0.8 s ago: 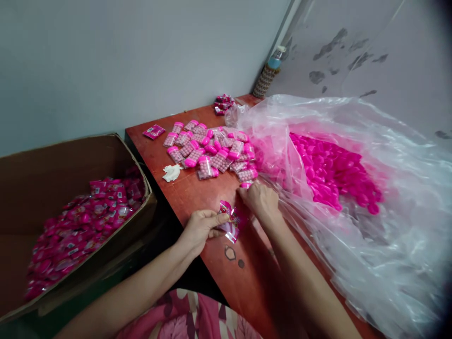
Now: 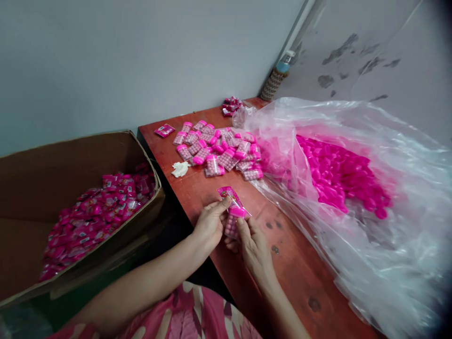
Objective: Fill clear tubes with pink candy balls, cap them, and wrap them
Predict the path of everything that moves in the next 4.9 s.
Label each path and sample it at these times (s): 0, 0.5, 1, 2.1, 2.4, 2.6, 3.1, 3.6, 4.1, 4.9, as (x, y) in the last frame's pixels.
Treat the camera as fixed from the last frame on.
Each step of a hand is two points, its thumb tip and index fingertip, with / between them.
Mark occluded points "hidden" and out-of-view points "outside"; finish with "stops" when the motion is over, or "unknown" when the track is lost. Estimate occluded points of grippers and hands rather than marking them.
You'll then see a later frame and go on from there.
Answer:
pink printed wrapper: hidden hidden hidden (240, 221) (238, 219) (239, 219) (244, 217) (234, 215) (223, 195) (238, 198)
clear candy tube with pink cap: (253, 174) (253, 174) (253, 174) (253, 174) (253, 174) (253, 174) (253, 174) (250, 167) (264, 202) (243, 219)
left hand: (233, 196)/(231, 204) (240, 205)/(238, 211) (243, 212)/(239, 219) (240, 227)/(245, 213) (237, 225)/(244, 226) (235, 225)/(247, 226) (246, 220)/(243, 225) (237, 210)/(233, 217) (220, 193)/(221, 194) (246, 207)/(243, 210)
right hand: (238, 218)/(235, 221) (236, 223)/(233, 225) (236, 225)/(234, 227) (256, 223)/(256, 225) (251, 227)/(252, 225) (254, 222)/(256, 220) (248, 218)/(251, 205) (246, 169)/(260, 174) (258, 203)/(256, 208) (239, 224)/(235, 231)

